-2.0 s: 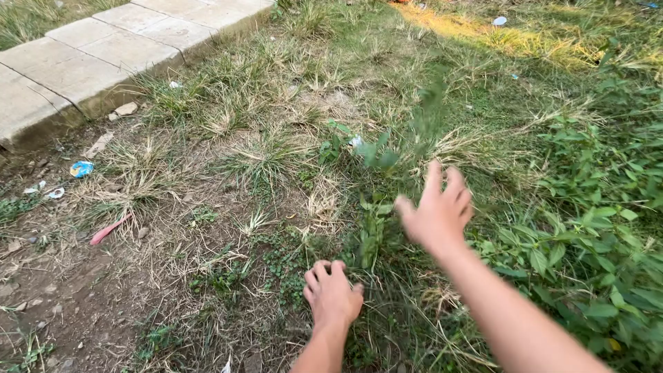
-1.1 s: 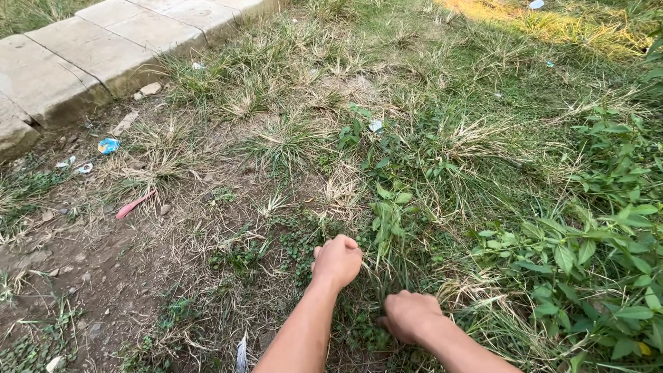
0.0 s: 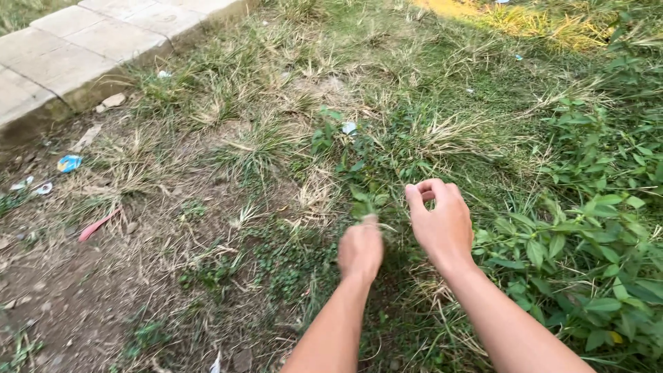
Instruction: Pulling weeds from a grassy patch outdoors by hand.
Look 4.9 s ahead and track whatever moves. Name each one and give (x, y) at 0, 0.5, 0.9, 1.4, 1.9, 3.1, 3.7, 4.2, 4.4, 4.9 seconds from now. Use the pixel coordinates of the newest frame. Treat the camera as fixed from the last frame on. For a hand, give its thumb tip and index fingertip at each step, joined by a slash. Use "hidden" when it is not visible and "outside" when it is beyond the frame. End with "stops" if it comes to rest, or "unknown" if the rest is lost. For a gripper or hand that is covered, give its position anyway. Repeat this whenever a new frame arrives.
light green leafy weed: (367, 202) (367, 202) (374, 202) (389, 205) (388, 113) (396, 155) (399, 134) (395, 72) (363, 56) (363, 56)
left hand: (367, 213)/(379, 241) (463, 157)/(457, 168) (390, 238)/(369, 215) (392, 229)/(375, 230) (407, 112)/(404, 129) (395, 194)/(382, 172) (426, 191)/(436, 195) (399, 123)/(401, 150) (390, 119)/(372, 85) (375, 134)/(383, 146)
right hand: (409, 189)/(417, 195) (454, 186)/(448, 192) (425, 199)/(429, 197) (406, 212)/(415, 201) (412, 134)/(419, 139) (406, 194)/(422, 187) (430, 169)/(436, 161) (445, 134)/(464, 120) (415, 175)/(432, 167) (386, 157)/(396, 145)

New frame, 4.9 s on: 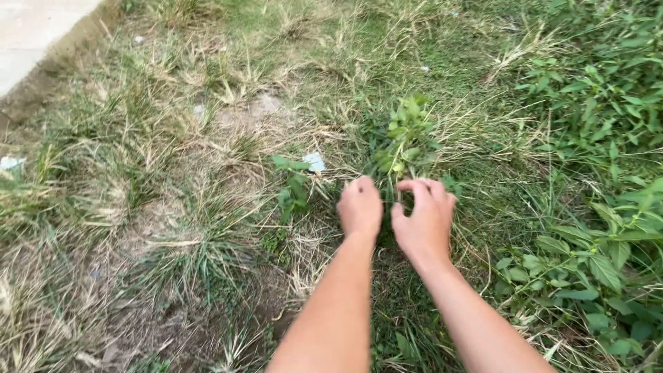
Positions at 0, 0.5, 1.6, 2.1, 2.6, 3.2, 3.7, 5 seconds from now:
light green leafy weed: (406, 137) (406, 137) (351, 299) (369, 317) stops
dark green leafy weed: (292, 189) (271, 211) (388, 192) hidden hidden hidden hidden hidden
small green leafy sprig: hidden hidden hidden (307, 159) (318, 169) (301, 196) (283, 181) (325, 182)
left hand: (363, 180)/(372, 188) (306, 220)/(304, 227) (364, 198)/(359, 212) (322, 174)/(313, 171) (323, 182)/(318, 182) (314, 192)/(322, 206) (297, 176)/(314, 197) (302, 184)/(307, 181)
right hand: (395, 209)/(400, 190) (395, 216)/(431, 179) (382, 331)/(388, 327) (330, 201)/(348, 155) (336, 193)/(341, 200) (340, 208)/(350, 214) (303, 213)/(301, 190) (316, 184)/(313, 201)

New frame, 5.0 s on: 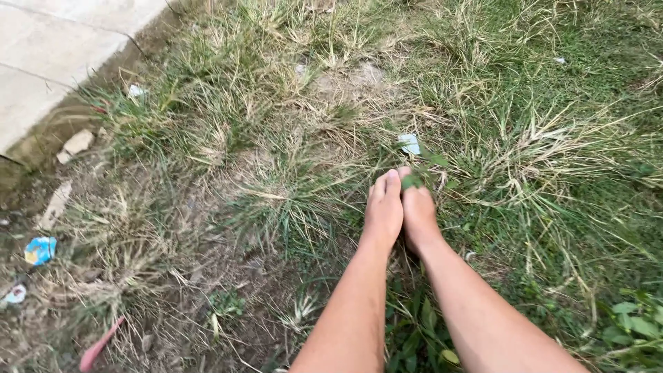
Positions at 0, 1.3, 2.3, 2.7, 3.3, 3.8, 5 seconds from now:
small green leafy sprig: (417, 176) (452, 203) (448, 217) (439, 188) (426, 142) (442, 209) hidden
left hand: (393, 172)/(398, 170) (406, 211)/(406, 227) (416, 225)/(417, 231) (406, 202)/(412, 212) (406, 144)/(414, 168) (433, 175)/(413, 170) (464, 184)/(459, 194)
right hand: (406, 176)/(398, 192) (425, 200)/(420, 209) (426, 214)/(422, 231) (415, 186)/(402, 205) (414, 134)/(397, 158) (414, 236)/(454, 209) (471, 198)/(502, 197)

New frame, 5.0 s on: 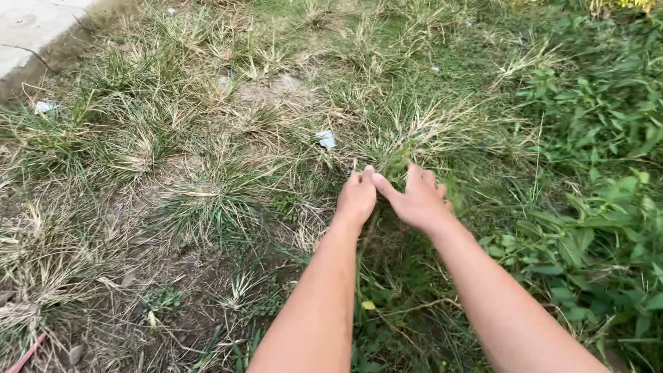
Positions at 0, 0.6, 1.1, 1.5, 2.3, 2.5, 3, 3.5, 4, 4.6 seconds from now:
dry grass tuft: hidden (419, 163) (421, 168) (427, 162) (434, 151) (493, 148) (536, 160) stops
left hand: (369, 167)/(369, 178) (368, 193)/(361, 188) (368, 181)/(363, 180) (386, 181)/(383, 183) (410, 148)/(415, 165) (404, 163)/(368, 155) (365, 196)/(358, 184) (334, 173)/(337, 175) (329, 180)/(333, 180) (314, 180)/(314, 184)
right hand: (371, 174)/(397, 170) (395, 208)/(420, 180) (408, 181)/(422, 194) (421, 173)/(423, 199) (420, 171)/(415, 188) (492, 163)/(481, 165) (373, 193)/(377, 170) (377, 199)/(388, 186) (370, 182)/(376, 192) (347, 191)/(358, 170)

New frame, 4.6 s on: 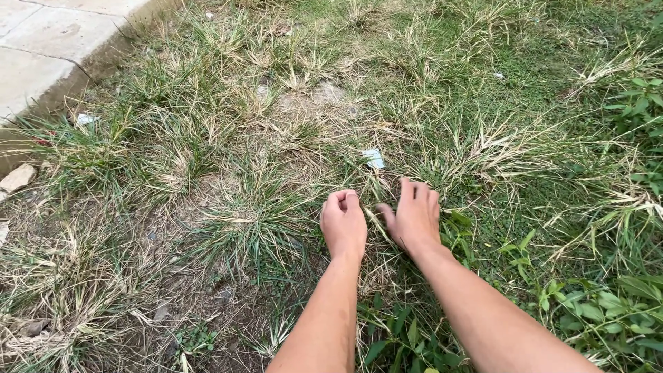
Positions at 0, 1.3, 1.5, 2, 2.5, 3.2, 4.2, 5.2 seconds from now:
bunch of broad-leaved weeds: hidden hidden hidden hidden hidden hidden outside (582, 330)
left hand: (352, 193)/(351, 197) (354, 198)/(351, 193) (354, 197)/(350, 192) (347, 196)/(346, 197) (339, 195)/(344, 200) (341, 202)/(343, 206) (467, 271)/(480, 292) (516, 307)/(513, 298)
right hand: (385, 208)/(400, 186) (395, 237)/(419, 190) (386, 232)/(419, 214) (398, 242)/(408, 255) (487, 150)/(484, 175) (433, 258)/(440, 268) (495, 353)/outside (512, 307)/(544, 313)

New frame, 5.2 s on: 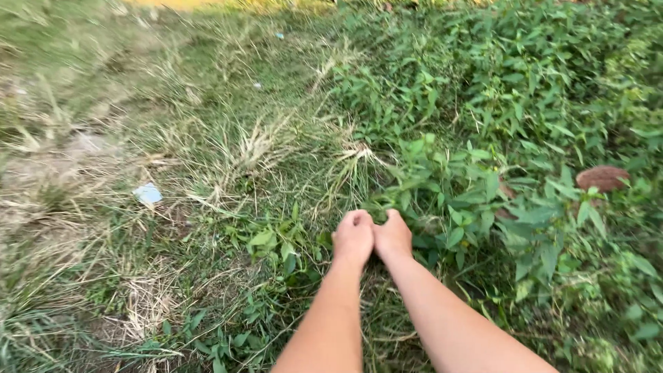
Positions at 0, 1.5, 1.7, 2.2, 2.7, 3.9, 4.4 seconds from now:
bunch of broad-leaved weeds: (399, 202) (520, 343) outside (481, 278) (497, 291) (541, 354) (540, 304)
left hand: (367, 217)/(364, 214) (421, 310)/(436, 280) (439, 347)/(436, 320) (396, 278)/(383, 251) (421, 298)/(409, 275) (452, 312)/(440, 289) (448, 309)/(436, 288)
right hand: (368, 221)/(387, 214) (477, 318)/(513, 344) (474, 337)/(517, 372) (456, 276)/(469, 274) (487, 285)/(487, 282) (510, 331)/(500, 343) (506, 300)/(492, 292)

